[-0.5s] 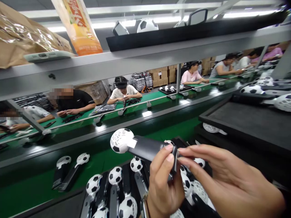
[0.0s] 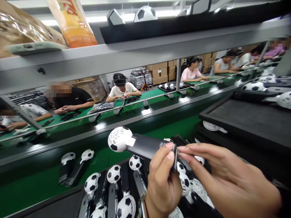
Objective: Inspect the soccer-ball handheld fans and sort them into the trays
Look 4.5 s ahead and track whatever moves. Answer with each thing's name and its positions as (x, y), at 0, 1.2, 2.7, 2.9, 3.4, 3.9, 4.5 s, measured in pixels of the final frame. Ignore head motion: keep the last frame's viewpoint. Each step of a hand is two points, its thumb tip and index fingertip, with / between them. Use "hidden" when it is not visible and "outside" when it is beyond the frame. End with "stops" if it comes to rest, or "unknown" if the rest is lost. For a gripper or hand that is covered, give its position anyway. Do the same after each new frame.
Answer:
soccer-ball handheld fan: (141, 147) (144, 144) (147, 146) (146, 145) (148, 145) (149, 145) (129, 145)
left hand: (169, 164)/(172, 154) (168, 161)/(171, 148) (171, 159)/(162, 147) (169, 157)/(163, 146) (167, 156)/(159, 145) (166, 152)/(160, 141) (149, 139)/(145, 131)
right hand: (185, 157)/(187, 151) (181, 147)/(181, 143) (171, 147)/(170, 150) (173, 147)/(172, 149) (173, 156)/(171, 151) (172, 148)/(168, 147) (166, 135)/(166, 140)

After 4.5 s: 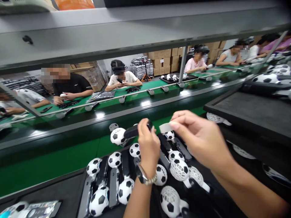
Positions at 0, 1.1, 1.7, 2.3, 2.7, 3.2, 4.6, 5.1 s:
soccer-ball handheld fan: (130, 133) (145, 130) (146, 130) (147, 130) (147, 129) (147, 130) (146, 130) (144, 128)
left hand: (151, 128)/(148, 119) (161, 141)/(161, 126) (164, 142)/(162, 127) (165, 142)/(162, 126) (164, 142)/(162, 126) (164, 142)/(162, 126) (167, 146)/(162, 126) (158, 143)/(160, 128)
right hand: (171, 122)/(171, 128) (163, 133)/(168, 142) (163, 134)/(171, 143) (164, 134)/(170, 143) (164, 135)/(170, 143) (164, 133)/(171, 143) (163, 136)/(168, 142) (165, 134)/(163, 136)

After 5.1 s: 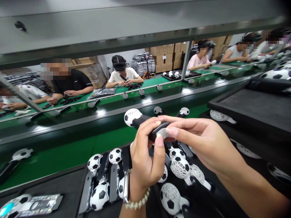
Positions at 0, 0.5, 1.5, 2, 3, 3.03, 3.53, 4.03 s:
soccer-ball handheld fan: (145, 124) (143, 124) (150, 125) (151, 127) (148, 127) (148, 127) (147, 128) (140, 126)
left hand: (160, 139)/(162, 124) (159, 143)/(160, 126) (152, 138)/(154, 125) (149, 136)/(151, 123) (160, 137)/(150, 122) (160, 137)/(150, 122) (160, 139)/(150, 123) (161, 143)/(154, 125)
right hand: (167, 131)/(166, 133) (166, 131)/(165, 133) (169, 128)/(162, 118) (166, 135)/(160, 118) (165, 127)/(159, 118) (166, 127)/(158, 118) (165, 136)/(158, 117) (169, 133)/(162, 131)

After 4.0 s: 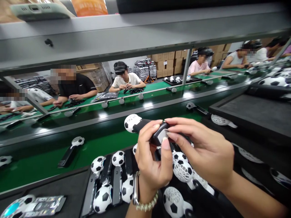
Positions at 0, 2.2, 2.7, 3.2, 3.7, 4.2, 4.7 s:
soccer-ball handheld fan: (146, 128) (123, 131) (133, 140) (150, 136) (158, 134) (163, 138) (163, 135)
soccer-ball handheld fan: (196, 109) (157, 109) (182, 135) (228, 185) stops
left hand: (166, 144)/(160, 127) (121, 133)/(119, 124) (136, 142)/(133, 129) (162, 144)/(154, 129) (174, 147)/(167, 130) (176, 144)/(168, 129) (168, 140)/(166, 127)
right hand: (173, 135)/(167, 132) (150, 111)/(156, 109) unknown

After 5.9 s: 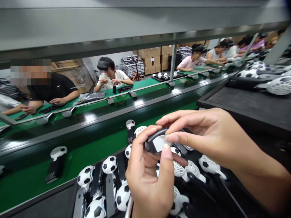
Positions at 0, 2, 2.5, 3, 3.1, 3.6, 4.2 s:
soccer-ball handheld fan: (154, 139) outside (240, 81) (241, 91) (241, 93) (242, 103) (242, 103)
soccer-ball handheld fan: (56, 163) (56, 163) (56, 163) (95, 147) (97, 146) (136, 116) (144, 120)
soccer-ball handheld fan: (130, 131) (130, 131) (130, 131) (154, 109) (151, 102) hidden (185, 92)
right hand: (167, 138)/(167, 139) outside (199, 77)/(201, 77) (148, 116)/(149, 118) (148, 113)/(148, 116) (165, 104)/(156, 106) (168, 105)/(161, 110)

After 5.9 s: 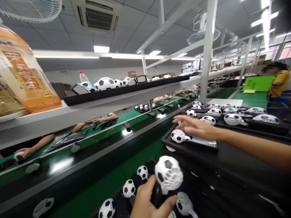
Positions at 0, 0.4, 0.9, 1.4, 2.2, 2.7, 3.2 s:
soccer-ball handheld fan: (193, 140) (193, 140) (194, 140) (193, 132) (191, 134) stops
soccer-ball handheld fan: hidden (197, 121) (200, 127) (200, 125) (202, 128) stops
soccer-ball handheld fan: (41, 211) (41, 211) (41, 211) (41, 211) (41, 211) (92, 191) (98, 178)
right hand: (185, 133)/(177, 120) (203, 123)/(201, 120) (206, 134)/(204, 125) (201, 130)/(198, 125) unknown

